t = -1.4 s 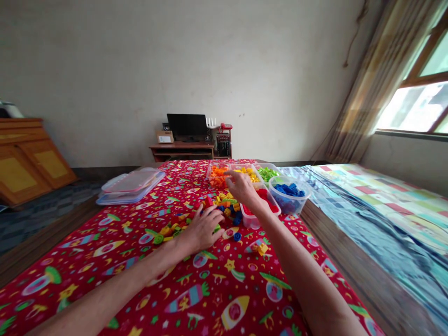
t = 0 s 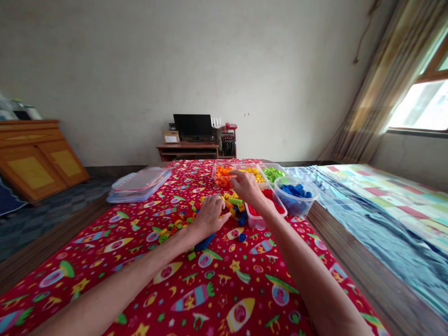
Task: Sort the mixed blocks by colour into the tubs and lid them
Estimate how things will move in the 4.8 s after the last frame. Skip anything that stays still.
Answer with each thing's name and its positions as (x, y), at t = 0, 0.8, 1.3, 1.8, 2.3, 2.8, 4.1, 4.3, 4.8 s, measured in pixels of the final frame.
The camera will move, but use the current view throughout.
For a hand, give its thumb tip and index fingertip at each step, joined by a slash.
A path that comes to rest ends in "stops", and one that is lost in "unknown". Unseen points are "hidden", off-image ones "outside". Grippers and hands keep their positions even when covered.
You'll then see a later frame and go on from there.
pile of mixed blocks: (202, 221) (207, 228) (200, 219) (180, 236) stops
handful of blue blocks: hidden hidden hidden hidden hidden hidden (260, 166) (296, 168) hidden
left hand: (227, 212)/(225, 210) (235, 207)/(235, 211) (238, 236)/(238, 226) (206, 217)/(208, 216) (191, 210)/(196, 210) (185, 225)/(184, 222) (207, 210)/(210, 209) (211, 219)/(216, 221) (204, 224)/(212, 224)
right hand: (233, 179)/(227, 174) (232, 178)/(227, 173) (230, 181)/(224, 177) (224, 208)/(219, 207) (224, 207)/(223, 209) (221, 206)/(217, 207) (255, 169)/(251, 170) (292, 168)/(288, 170) (266, 171)/(262, 171)

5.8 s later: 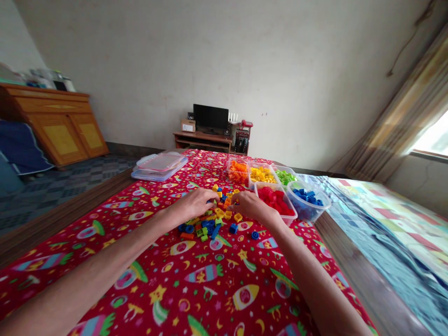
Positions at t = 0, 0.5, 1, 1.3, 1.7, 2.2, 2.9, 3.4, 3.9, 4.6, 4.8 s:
handful of blue blocks: (233, 228) (230, 225) (215, 205) (219, 204) (225, 198) (296, 173) hidden hidden hidden hidden hidden
left hand: (215, 204)/(219, 206) (236, 231)/(236, 230) (219, 192)/(221, 198) (218, 189)/(226, 195) (220, 187)/(226, 191) (215, 186)/(219, 186) (204, 194)/(203, 194) (208, 196)/(212, 192) (219, 201)/(218, 202) (224, 201)/(217, 200) (217, 193)/(214, 187)
right hand: (229, 209)/(232, 207) (236, 195)/(241, 196) (219, 202)/(218, 196) (214, 213)/(214, 204) (221, 204)/(216, 201) (292, 175)/(287, 172) (247, 191)/(244, 196) (230, 218)/(224, 212) (232, 201)/(231, 198) (225, 201)/(226, 204) (228, 202)/(228, 204)

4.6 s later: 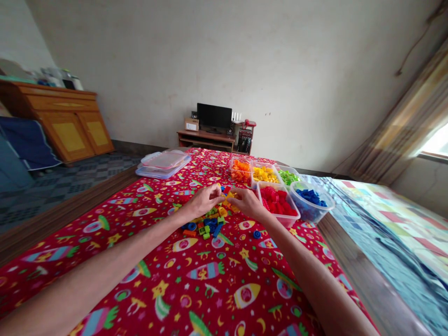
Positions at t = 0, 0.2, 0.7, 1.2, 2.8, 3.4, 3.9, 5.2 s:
handful of yellow blocks: (228, 197) (228, 196) (233, 192) hidden (270, 163) hidden hidden hidden
left hand: (226, 200)/(220, 199) (219, 191)/(216, 186) (226, 195)/(228, 186) (226, 195)/(227, 185) (190, 189)/(195, 191) (190, 190)/(195, 192) (191, 190)/(196, 192) (188, 202)/(196, 196)
right hand: (228, 200)/(229, 203) (230, 201)/(230, 203) (233, 188)/(235, 188) unknown

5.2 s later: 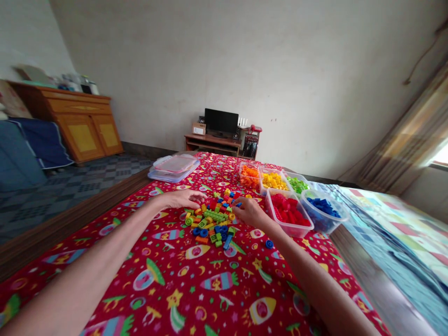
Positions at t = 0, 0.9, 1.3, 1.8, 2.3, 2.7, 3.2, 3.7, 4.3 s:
small yellow blocks: hidden (218, 197) (230, 202) (264, 181) hidden hidden hidden hidden hidden
small red blocks: hidden hidden hidden hidden hidden hidden (212, 200) (227, 205) (230, 201)
left hand: (200, 207)/(207, 201) (218, 197)/(216, 198) (229, 201)/(226, 203) (201, 190)/(203, 194) (203, 190)/(204, 195) (206, 190)/(207, 191) (218, 203)/(218, 202) (223, 209)/(227, 206) (229, 200)/(225, 202)
right hand: (235, 210)/(233, 211) (224, 208)/(225, 203) (225, 207)/(228, 209) (262, 184)/(262, 188) (272, 161)/(273, 161) (252, 184)/(248, 187) (236, 211)/(227, 207) (236, 213)/(233, 211) (227, 206)/(228, 196)

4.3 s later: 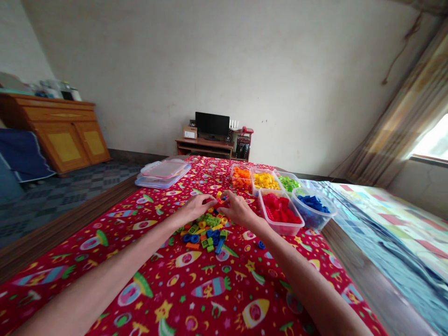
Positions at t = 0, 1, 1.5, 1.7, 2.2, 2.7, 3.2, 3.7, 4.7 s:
small red blocks: (221, 204) (230, 194) hidden hidden hidden hidden hidden hidden hidden
long green block: (209, 219) (209, 219) (209, 219) (209, 219) hidden hidden hidden (223, 200) (250, 188)
long blue block: (220, 245) (220, 245) (220, 245) (220, 245) (220, 245) (220, 245) (221, 225) (227, 224) (227, 224)
left hand: (220, 203)/(216, 206) (215, 187)/(223, 188) (201, 187)/(202, 193) (206, 204)/(206, 203) (209, 213)/(205, 213) (212, 204)/(204, 206) (216, 206)/(213, 207) (222, 205)/(218, 210) (203, 201)/(199, 207)
right hand: (219, 210)/(219, 199) (226, 199)/(224, 192) (279, 195)/(277, 190) (271, 187)/(268, 185) (242, 205)/(240, 210) unknown

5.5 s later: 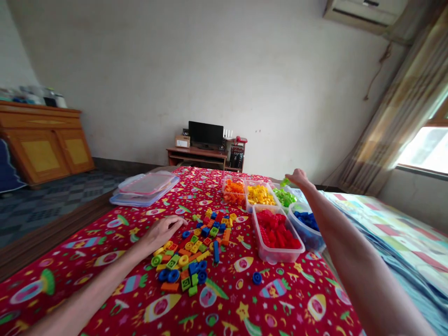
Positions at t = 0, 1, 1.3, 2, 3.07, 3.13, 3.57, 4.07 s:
pile of mixed blocks: (193, 249) (193, 249) (193, 249) (200, 241) (209, 241) (209, 242) (211, 243) (207, 249)
left hand: (185, 222)/(186, 227) (185, 223)/(188, 228) (188, 220)/(194, 223) (180, 213)/(188, 214) (200, 217)/(206, 209) (195, 215)/(201, 209) (189, 214)/(195, 208) (195, 217)/(201, 211)

